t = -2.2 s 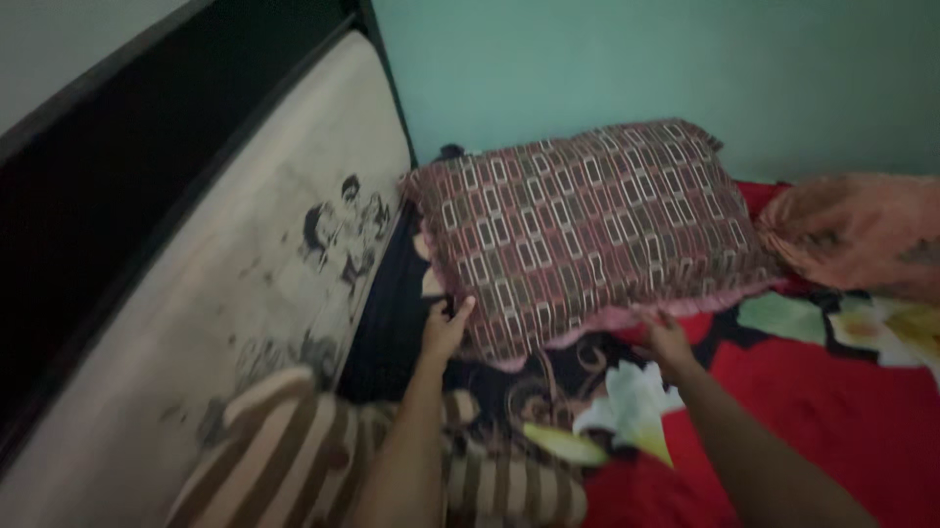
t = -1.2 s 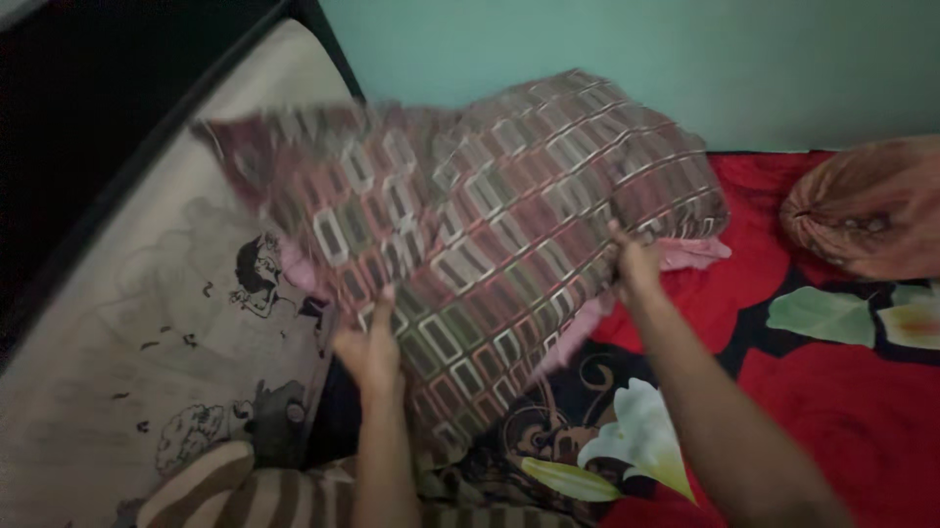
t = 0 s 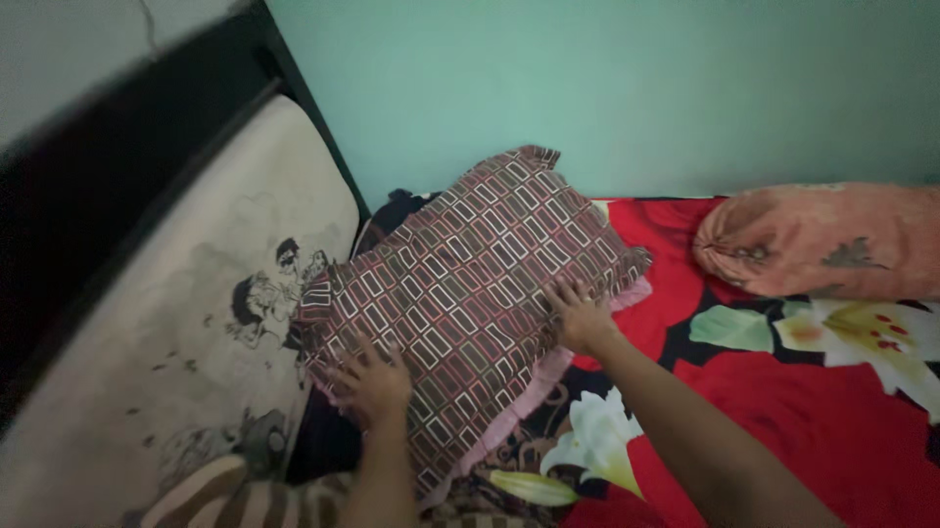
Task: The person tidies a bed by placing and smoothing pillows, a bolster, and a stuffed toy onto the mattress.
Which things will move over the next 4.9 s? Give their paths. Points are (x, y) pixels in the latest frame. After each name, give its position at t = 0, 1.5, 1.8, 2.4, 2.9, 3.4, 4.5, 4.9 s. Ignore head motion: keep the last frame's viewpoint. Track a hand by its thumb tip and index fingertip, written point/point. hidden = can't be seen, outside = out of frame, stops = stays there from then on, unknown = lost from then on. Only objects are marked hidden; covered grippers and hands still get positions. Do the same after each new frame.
brown patterned pillow with pink frill: (470, 301) (492, 312) stops
orange floral bolster: (837, 242) (837, 242) (837, 242) (837, 242) (837, 242) outside outside (841, 209)
left hand: (394, 345)/(356, 334) outside outside outside (854, 405)/(838, 401) (860, 268)/(807, 233) (776, 226)/(760, 199) (697, 209)/(683, 188)
right hand: (548, 327)/(546, 285) outside outside outside outside outside outside outside/(931, 249)

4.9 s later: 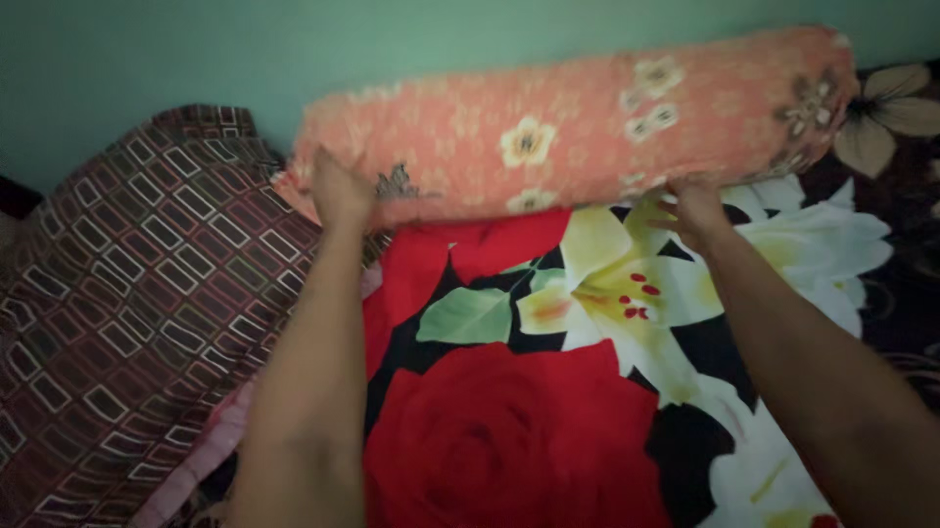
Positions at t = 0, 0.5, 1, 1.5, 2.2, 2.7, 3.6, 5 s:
orange floral bolster: (573, 132) (580, 124) (586, 122) (551, 171) (506, 89) stops
left hand: (355, 168)/(333, 139) (490, 217)/(471, 146) (513, 145)/(482, 85) (474, 207)/(436, 169) outside/(527, 499) outside outside outside
right hand: (676, 174)/(661, 177) (660, 168)/(705, 116) (664, 143)/(692, 72) (620, 195)/(629, 151) outside outside outside outside

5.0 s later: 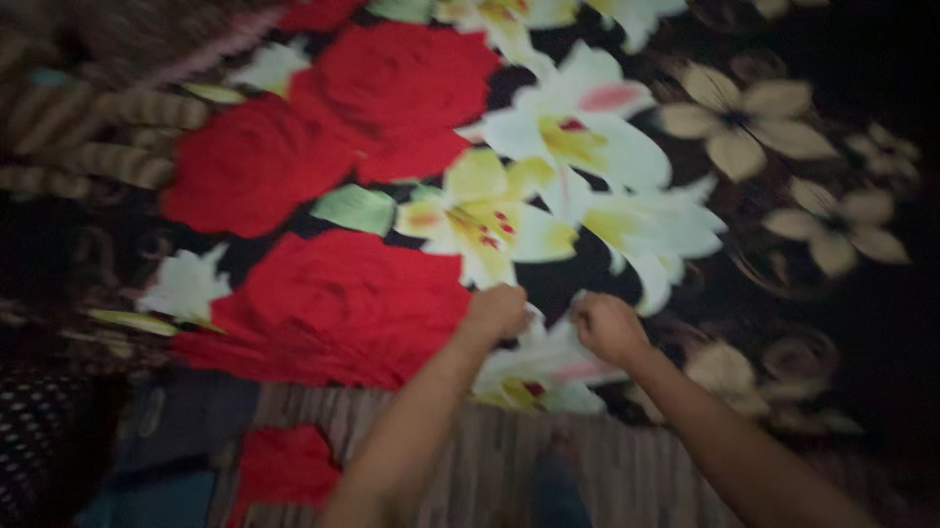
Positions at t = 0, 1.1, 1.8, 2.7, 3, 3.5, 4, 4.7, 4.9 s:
left hand: (519, 316)/(511, 294) (344, 331)/(320, 301) (136, 338)/(114, 310) (31, 343)/outside outside outside outside (21, 275)/outside (75, 299)/(53, 278)
right hand: (584, 317)/(576, 313) (372, 287)/(361, 273) (173, 311)/(159, 307) (115, 305)/(91, 271) (45, 329)/(20, 300) outside outside (115, 285)/(102, 247) (179, 308)/(176, 270)

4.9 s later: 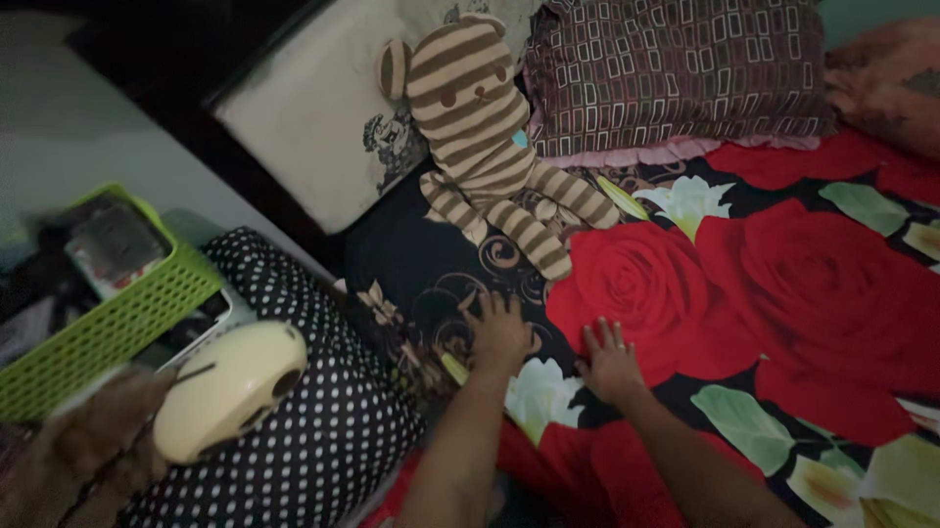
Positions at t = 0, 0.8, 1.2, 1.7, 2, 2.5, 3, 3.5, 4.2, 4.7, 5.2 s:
left hand: (527, 325)/(509, 296) (554, 418)/(528, 383) (570, 450)/(545, 413) (632, 510)/(594, 462) outside/(675, 492) outside outside outside outside outside unknown
right hand: (577, 365)/(584, 328) (607, 428)/(602, 408) (641, 450)/(644, 424) outside/(726, 500) outside outside outside outside outside outside outside

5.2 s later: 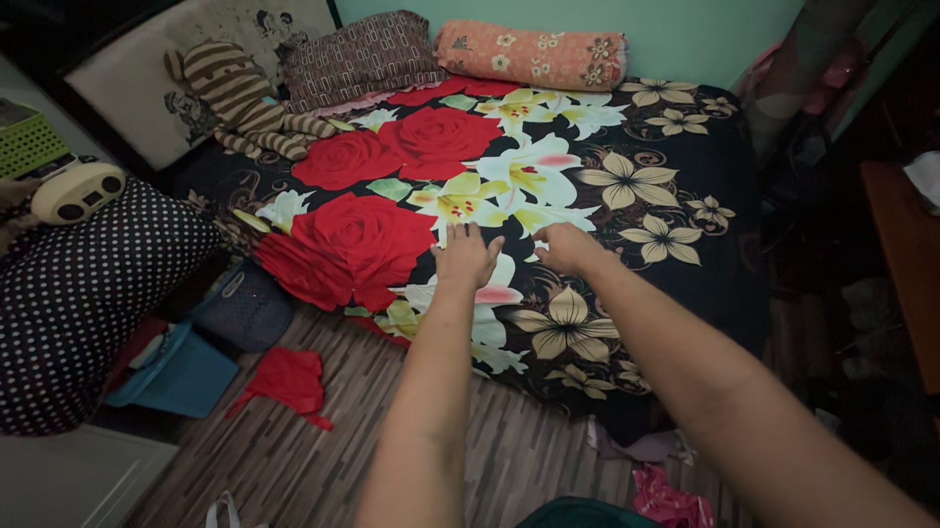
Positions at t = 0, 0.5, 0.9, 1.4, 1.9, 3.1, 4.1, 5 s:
left hand: (501, 240)/(470, 223) (471, 247)/(436, 232) (376, 280)/(346, 264) (285, 356)/(250, 331) (279, 360)/(244, 334) (427, 197)/(404, 177) (623, 174)/(608, 160) (672, 177)/(649, 161)
right hand: (538, 253)/(537, 239) (506, 256)/(504, 241) (429, 275)/(421, 246) (349, 318)/(334, 289) (342, 321)/(327, 291) (498, 200)/(494, 164) (693, 195)/(706, 165) (734, 202)/(749, 171)

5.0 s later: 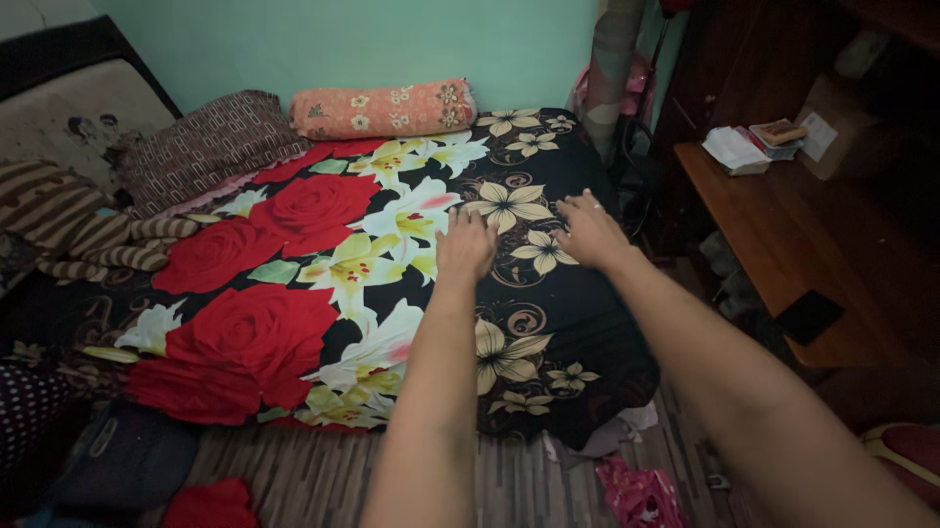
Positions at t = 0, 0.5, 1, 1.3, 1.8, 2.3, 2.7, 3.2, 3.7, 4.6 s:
left hand: (496, 226)/(475, 213) (548, 204)/(526, 179) (558, 157)/(545, 152) (560, 147)/(547, 143) (550, 141)/(534, 138) (536, 91)/(523, 94) (502, 79)/(495, 89) (470, 70)/(466, 74) (436, 59)/(428, 56) (460, 77)/(453, 77)
right hand: (558, 235)/(562, 203) (595, 200)/(596, 172) (617, 156)/(612, 133) (613, 136)/(608, 117) (602, 119)/(594, 104) (550, 88)/(543, 80) (529, 74)/(520, 67) (485, 73)/(480, 73) (454, 64)/(444, 46) (455, 75)/(457, 73)

